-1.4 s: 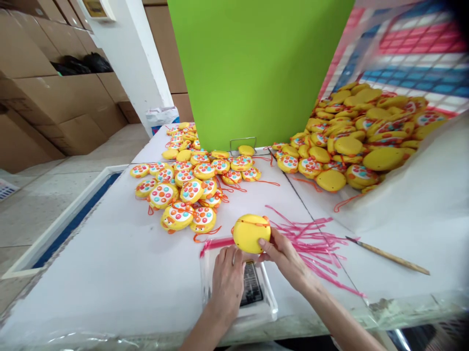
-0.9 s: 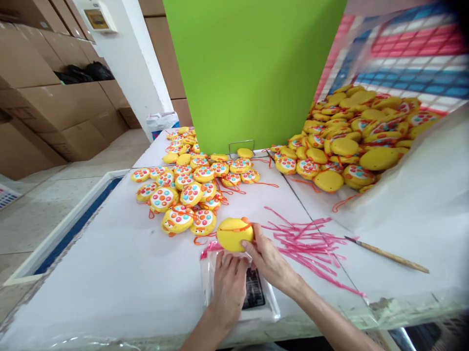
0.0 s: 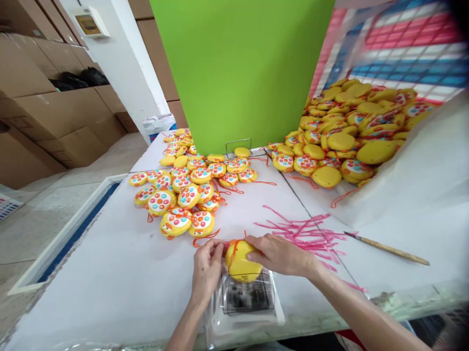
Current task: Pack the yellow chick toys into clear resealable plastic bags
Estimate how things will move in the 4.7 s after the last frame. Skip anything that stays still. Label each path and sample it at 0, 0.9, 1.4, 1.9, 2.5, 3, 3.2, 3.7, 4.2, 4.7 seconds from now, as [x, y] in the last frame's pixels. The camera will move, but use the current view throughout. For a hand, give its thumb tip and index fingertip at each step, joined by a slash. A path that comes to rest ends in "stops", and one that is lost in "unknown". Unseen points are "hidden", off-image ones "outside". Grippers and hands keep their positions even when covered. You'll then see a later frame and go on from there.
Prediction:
yellow chick toy with orange cord: [243, 260] [245, 289] [244, 291] [244, 292] [243, 288] [246, 286] [247, 285] [246, 285] [248, 292] [54, 222]
clear plastic bag with printed label: [243, 292] [241, 290] [240, 291] [239, 292] [241, 286] [244, 286] [245, 286] [243, 286] [243, 296] [52, 222]
pink adhesive backing strip: [222, 244] [232, 241] [231, 241] [230, 241] [267, 232] [309, 235] hidden hidden hidden hidden
left hand: [224, 243]/[227, 246] [222, 239]/[224, 241] [220, 241]/[223, 244] [224, 250]/[230, 247] [220, 251]/[222, 254] [221, 254]/[222, 255] [222, 253]/[222, 255] [220, 253]/[219, 255] [220, 263]/[213, 269] [140, 233]/[132, 217]
right hand: [249, 253]/[246, 247] [244, 242]/[245, 251] [238, 260]/[240, 266] [222, 250]/[224, 250] [283, 226]/[279, 228] [333, 244]/[327, 223] [305, 246]/[294, 237] [258, 247]/[257, 248] [273, 257]/[263, 264] [293, 261]/[282, 262]

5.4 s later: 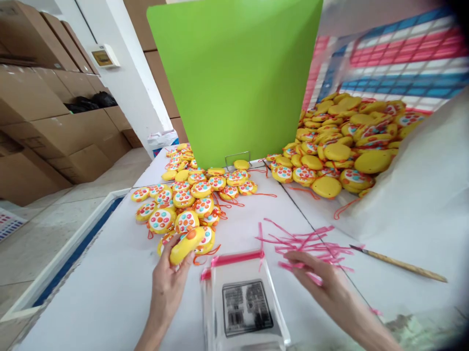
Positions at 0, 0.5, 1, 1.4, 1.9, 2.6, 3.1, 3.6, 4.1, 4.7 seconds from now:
yellow chick toy with orange cord: [187, 245] [217, 256] [251, 248] [252, 229] [254, 233] [257, 272] [242, 260] [244, 263] [253, 320] [248, 321]
clear plastic bag with printed label: [245, 304] [245, 304] [245, 304] [245, 304] [245, 304] [245, 304] [244, 316] [242, 316] [245, 319] [243, 320]
pink adhesive backing strip: [237, 258] [237, 258] [237, 258] [237, 258] [237, 258] [237, 258] [237, 258] [213, 269] [234, 267] [231, 265]
left hand: [191, 250]/[182, 235] [218, 263]/[213, 249] [193, 267]/[173, 251] [252, 299]/[250, 280] [241, 280]/[246, 268] [235, 277]/[244, 273] [238, 281]/[244, 286] [211, 278]/[215, 274] [222, 263]/[225, 271] [226, 276]/[234, 277]
right hand: [294, 266]/[284, 254] [280, 248]/[273, 247] [260, 256]/[253, 241] [261, 224]/[261, 223] [261, 235]/[262, 226] [268, 265]/[262, 262] [251, 260]/[245, 247] [255, 262]/[247, 248] [247, 277]/[254, 286] [228, 275]/[228, 278]

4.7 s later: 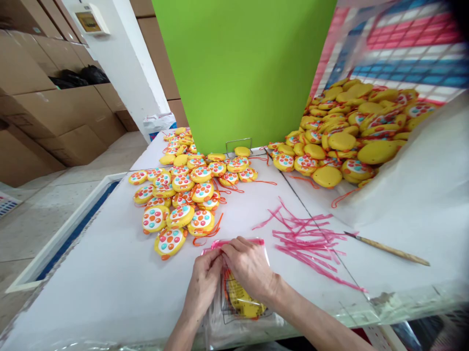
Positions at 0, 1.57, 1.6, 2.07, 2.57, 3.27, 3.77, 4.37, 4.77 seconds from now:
yellow chick toy with orange cord: [180, 215] [180, 215] [180, 215] [180, 215] [180, 215] [207, 229] [252, 226] [250, 269] [251, 261]
left hand: [226, 256]/[233, 257] [219, 257]/[220, 258] [219, 257]/[219, 258] [217, 265]/[215, 272] unknown
right hand: [227, 256]/[227, 258] [256, 251]/[257, 253] [257, 251]/[259, 254] [268, 255]/[260, 263] [271, 259]/[262, 264] [235, 240]/[234, 222] [257, 237]/[254, 221] [270, 278]/[248, 262] [262, 271]/[253, 252]

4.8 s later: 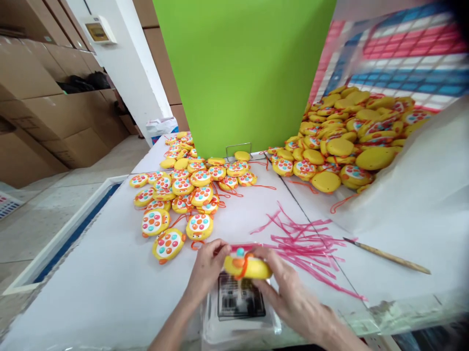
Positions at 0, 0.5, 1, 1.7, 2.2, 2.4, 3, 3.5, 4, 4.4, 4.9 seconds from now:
yellow chick toy with orange cord: [248, 265] [254, 243] [238, 245] [244, 246] [243, 256] [245, 285] [247, 300] [244, 298] [243, 291] stops
pink adhesive backing strip: [231, 247] [231, 247] [231, 247] [218, 251] [219, 251] [236, 249] [234, 247] [234, 247] [307, 240] [303, 240] hidden
left hand: [238, 250]/[238, 258] [238, 266]/[244, 264] [235, 270]/[242, 266] [214, 254]/[214, 259] [221, 252]/[219, 261] [226, 253]/[226, 263] [222, 249]/[223, 254] [227, 254]/[235, 254] [217, 254]/[219, 258] stops
right hand: [259, 275]/[251, 256] [260, 246]/[256, 239] [245, 250]/[242, 240] [251, 250]/[248, 242] [250, 258]/[248, 248] [244, 275]/[245, 279] [233, 266]/[240, 269] [226, 253]/[226, 256] [332, 239]/[329, 241] [327, 255]/[314, 232] [312, 245]/[306, 217]

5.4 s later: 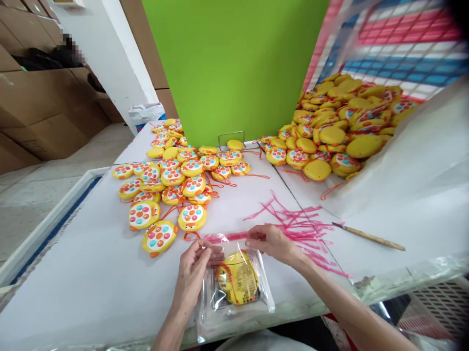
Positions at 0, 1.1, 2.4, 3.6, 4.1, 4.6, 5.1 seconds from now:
yellow chick toy with orange cord: [237, 278] outside hidden hidden hidden hidden hidden
yellow chick toy with orange cord: [192, 216] [188, 220] [226, 232] [234, 246] [250, 243] [258, 265] [252, 262]
clear plastic bag with printed label: [234, 283] outside hidden hidden hidden hidden hidden
left hand: [213, 247]/[212, 248] [147, 265]/[146, 253] [221, 242]/[217, 232] [226, 251]/[227, 243] [229, 249]/[233, 242] [262, 258]/[265, 271] [237, 236]/[237, 246]
right hand: [248, 242]/[248, 241] [203, 225]/[184, 217] [241, 230]/[236, 224] [245, 269]/[236, 233] [260, 256]/[248, 236] [262, 265]/[247, 236] [263, 267]/[253, 248]

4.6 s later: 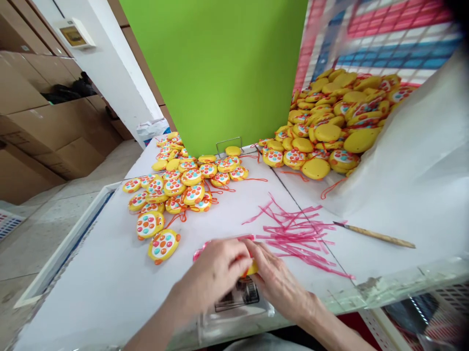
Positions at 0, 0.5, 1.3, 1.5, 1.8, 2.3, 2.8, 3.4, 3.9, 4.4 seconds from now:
yellow chick toy with orange cord: [249, 267] [245, 265] [243, 232] [233, 229] [230, 240] [236, 247] [239, 287] [236, 290] [236, 280] [237, 280]
clear plastic bag with printed label: [236, 292] [236, 292] [236, 292] [236, 292] [235, 283] [236, 286] [235, 288] [233, 292] [233, 282] [233, 285]
pink adhesive backing strip: [217, 245] [217, 245] [217, 245] [217, 245] [216, 245] [216, 244] [225, 243] [215, 245] [299, 231] [287, 239]
left hand: [251, 261]/[255, 273] [233, 241]/[233, 250] [231, 257]/[236, 251] [231, 258]/[235, 255] [225, 254]/[227, 252] [215, 242]/[217, 249] [216, 244]/[218, 247] [218, 256]/[225, 251] [209, 253]/[213, 257] [211, 253]/[212, 256]
right hand: [257, 268]/[241, 240] [257, 270]/[245, 252] [248, 236]/[249, 230] [238, 236]/[239, 226] [238, 243]/[235, 233] [241, 242]/[239, 239] [236, 247]/[238, 254] [223, 243]/[223, 247] [326, 227]/[326, 231] [295, 235]/[280, 232]

